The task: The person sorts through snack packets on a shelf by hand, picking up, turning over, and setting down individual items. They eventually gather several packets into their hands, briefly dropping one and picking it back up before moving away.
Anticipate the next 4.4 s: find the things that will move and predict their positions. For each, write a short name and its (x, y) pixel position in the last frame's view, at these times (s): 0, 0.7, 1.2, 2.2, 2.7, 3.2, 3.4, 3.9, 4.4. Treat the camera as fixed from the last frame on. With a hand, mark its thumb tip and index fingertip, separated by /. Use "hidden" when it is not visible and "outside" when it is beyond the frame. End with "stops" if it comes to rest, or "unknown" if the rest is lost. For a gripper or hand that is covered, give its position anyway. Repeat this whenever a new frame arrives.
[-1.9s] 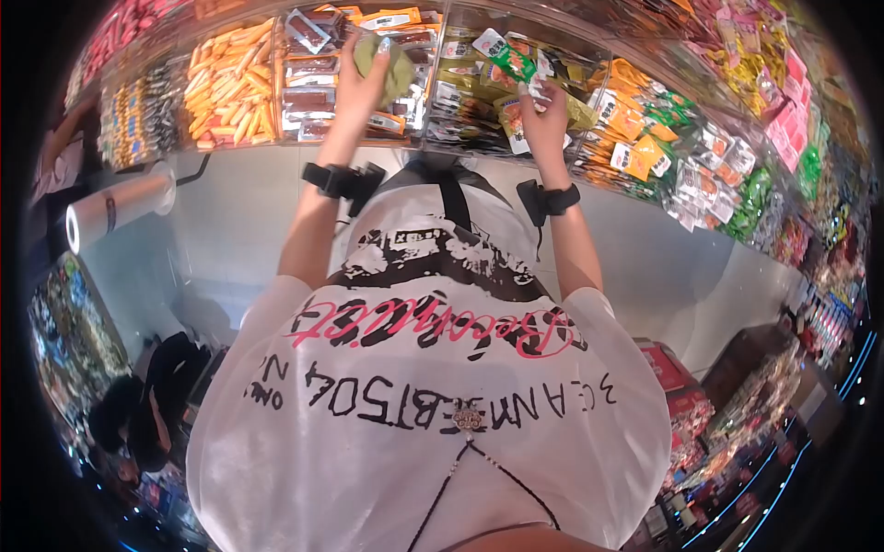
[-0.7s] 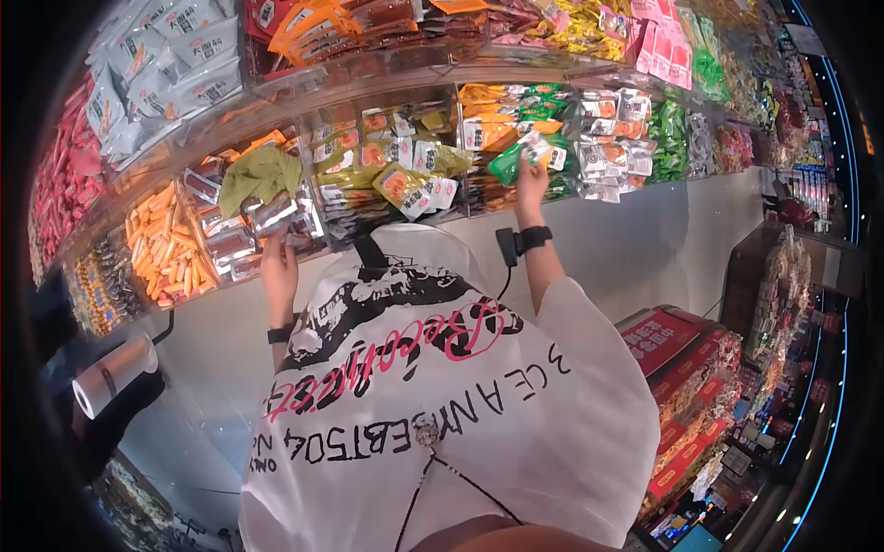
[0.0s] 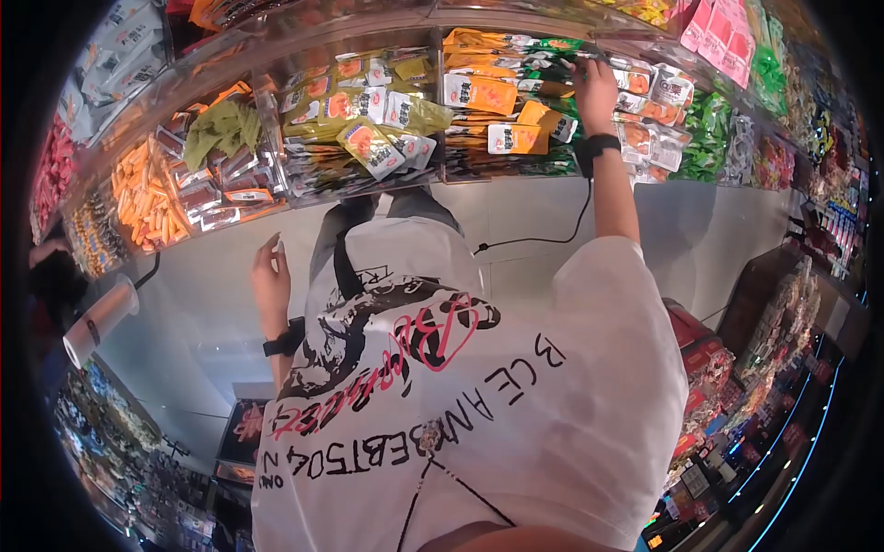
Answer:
green and white snack packet: (569, 62) (524, 61) (553, 84) hidden hidden hidden hidden hidden hidden
yellow and white snack packet: (517, 138) (517, 138) (519, 141) (486, 98) stops
olive-gold snack packet: hidden hidden hidden hidden hidden hidden hidden (591, 148) (562, 160)
left hand: (280, 250)/(277, 233) (306, 196)/(310, 179) (479, 170)/(483, 149) (510, 162)/(515, 150) (492, 67)/(491, 51) (536, 147)/(536, 137) (539, 145)/(537, 137) (577, 139)/(569, 146) (547, 179)/(534, 170)
right hand: (571, 66)/(580, 66) (535, 74)/(536, 67) (548, 122)/(558, 108) (487, 74)/(484, 68) (593, 138)/(586, 135) (580, 166)/(578, 155) (588, 173)/(585, 163) (618, 152)/(596, 156) (575, 160)/(564, 165)

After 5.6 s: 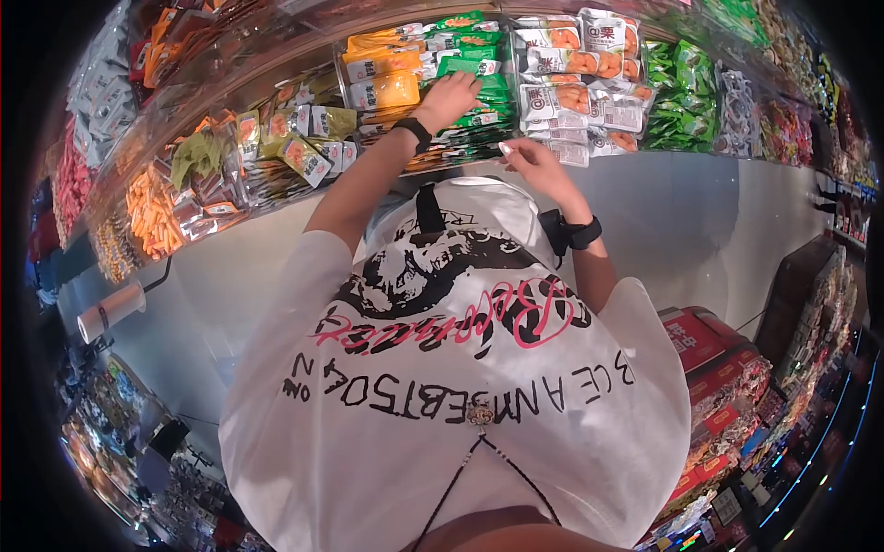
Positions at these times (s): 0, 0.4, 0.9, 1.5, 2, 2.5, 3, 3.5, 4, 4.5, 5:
green and white snack packet: hidden hidden hidden hidden hidden hidden hidden (460, 93) (453, 105) (424, 84) (374, 140)
left hand: (480, 103)/(480, 84) (482, 80)/(483, 66) (491, 133)/(486, 115) (452, 100)/(448, 91) (459, 101)/(459, 97) (495, 112)/(497, 101) (404, 100)/(405, 87) (329, 188)/(326, 175) (367, 164)/(366, 147) (432, 99)/(428, 88) (380, 154)/(376, 140)
right hand: (503, 156)/(500, 151) (531, 159)/(520, 157) (535, 156)/(521, 156) (546, 159)/(534, 162) (558, 151)/(542, 151) (553, 147)/(537, 147) (431, 105)/(439, 93) (451, 99)/(461, 92) (458, 102)/(462, 101) (491, 109)/(492, 106) (467, 131)/(471, 124)

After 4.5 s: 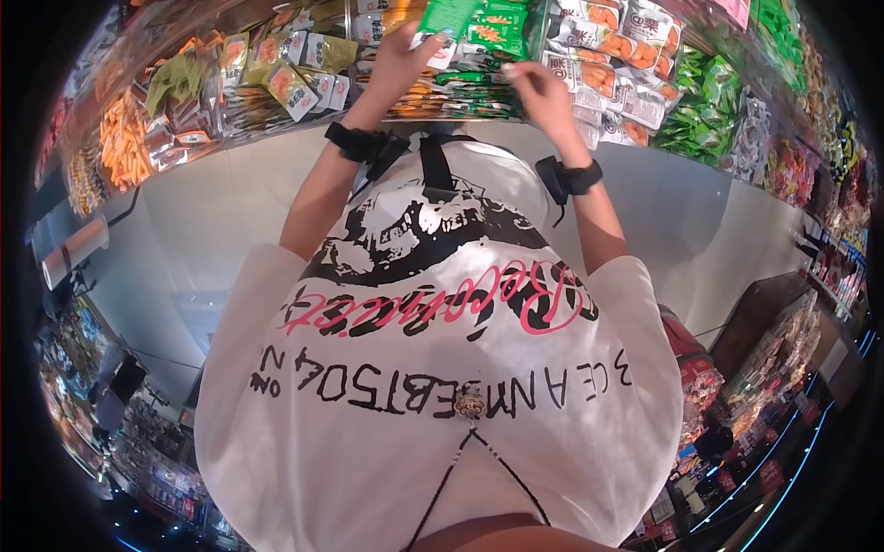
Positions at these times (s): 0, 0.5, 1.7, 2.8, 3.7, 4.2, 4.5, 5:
green and white snack packet: (445, 26) (373, 77) (388, 94) (483, 74) hidden hidden hidden hidden
left hand: (450, 43)/(447, 31) (377, 94)/(375, 78) (385, 121)/(383, 94) (476, 85)/(490, 73) (463, 82)/(469, 56) (469, 84)/(471, 55) (464, 72)/(467, 41) (480, 78)/(476, 47)
right hand: (512, 68)/(512, 66) (479, 86)/(484, 79) (483, 115)/(489, 105) (564, 107)/(554, 107) (476, 64)/(483, 54) (473, 32)/(484, 20) (498, 66)/(507, 63) (484, 27)/(486, 0)

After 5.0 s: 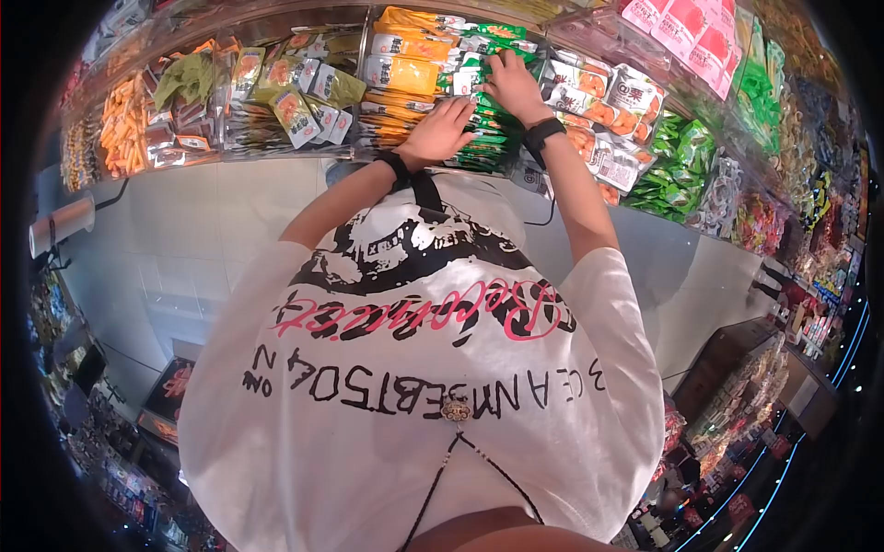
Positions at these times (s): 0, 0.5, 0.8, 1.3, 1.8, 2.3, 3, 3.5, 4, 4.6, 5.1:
green and white snack packet: hidden hidden hidden hidden (480, 60) (511, 101) (498, 85) hidden hidden hidden hidden
green and white snack packet: hidden hidden hidden hidden hidden hidden hidden hidden (473, 69) (483, 105) (475, 95)
left hand: (472, 134)/(473, 103) (472, 123)/(475, 84) (475, 121)/(478, 88) (478, 129)/(481, 94) (465, 115)/(472, 83) (493, 110)/(494, 93) (477, 113)/(489, 92) (400, 132)/(410, 114) (412, 131)/(420, 117) (467, 104)/(469, 102) (400, 107)/(404, 101)
right hand: (483, 84)/(489, 59) (487, 102)/(493, 99) (488, 89)/(490, 77) (480, 78)/(493, 60) (491, 68)/(490, 61) (559, 99)/(544, 98) (514, 82)/(519, 75) (483, 72)/(491, 55) (475, 67)/(481, 64) (487, 94)/(489, 102) (483, 112)/(491, 103)

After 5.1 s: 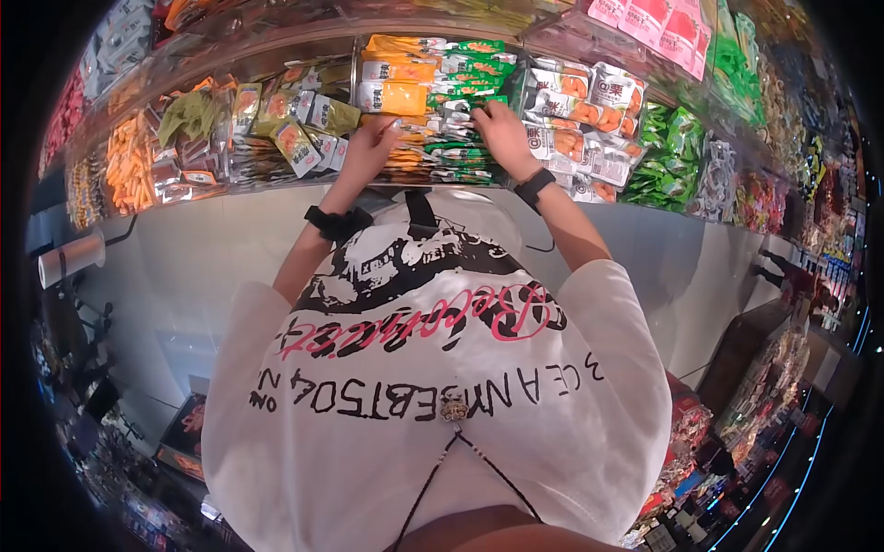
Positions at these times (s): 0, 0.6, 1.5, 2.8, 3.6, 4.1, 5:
left hand: (394, 129)/(397, 122) (475, 133)/(486, 107) (475, 136)/(476, 101) (447, 117)/(447, 96) (484, 130)/(482, 112) (500, 107)/(493, 98) (470, 75)/(481, 75)
right hand: (472, 126)/(479, 117) (481, 66)/(489, 48) (487, 70)/(491, 66) (476, 75)/(485, 54) (479, 75)/(477, 64) (480, 64)/(485, 51) (508, 77)/(510, 82)

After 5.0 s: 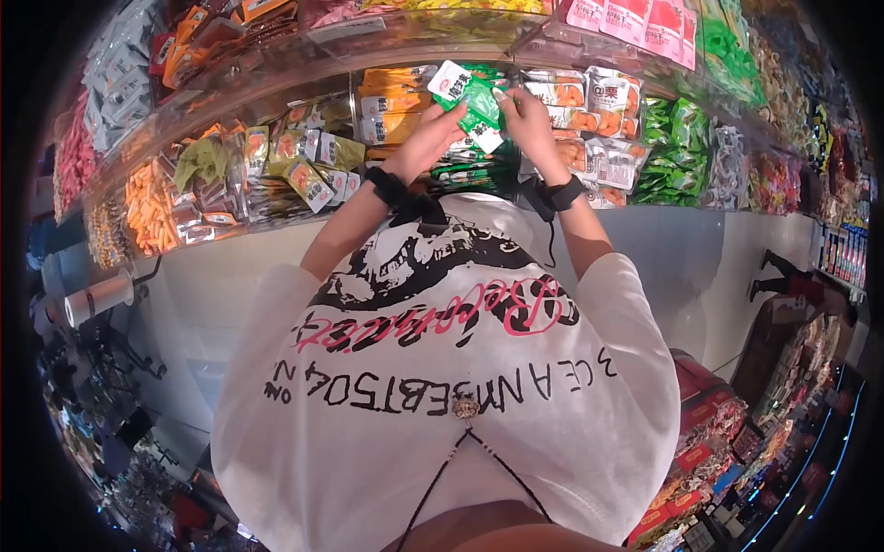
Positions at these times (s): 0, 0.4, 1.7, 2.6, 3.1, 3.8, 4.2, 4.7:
green and white snack packet: (463, 91) (506, 92) (498, 108) (494, 125) stops
green and white snack packet: (478, 126) (445, 99) (484, 102) (490, 111) stops
left hand: (461, 101)/(473, 99) (430, 84)/(436, 68) (497, 114)/(472, 104) (487, 98)/(480, 64) (484, 92)/(478, 67) (477, 77)/(470, 66) (478, 80)/(478, 66) (483, 86)/(489, 71)
right hand: (499, 98)/(503, 101) (536, 105)/(515, 110) (564, 138)/(541, 149) (526, 122)/(522, 120) (494, 168)/(490, 160) (506, 171)/(501, 166) stops

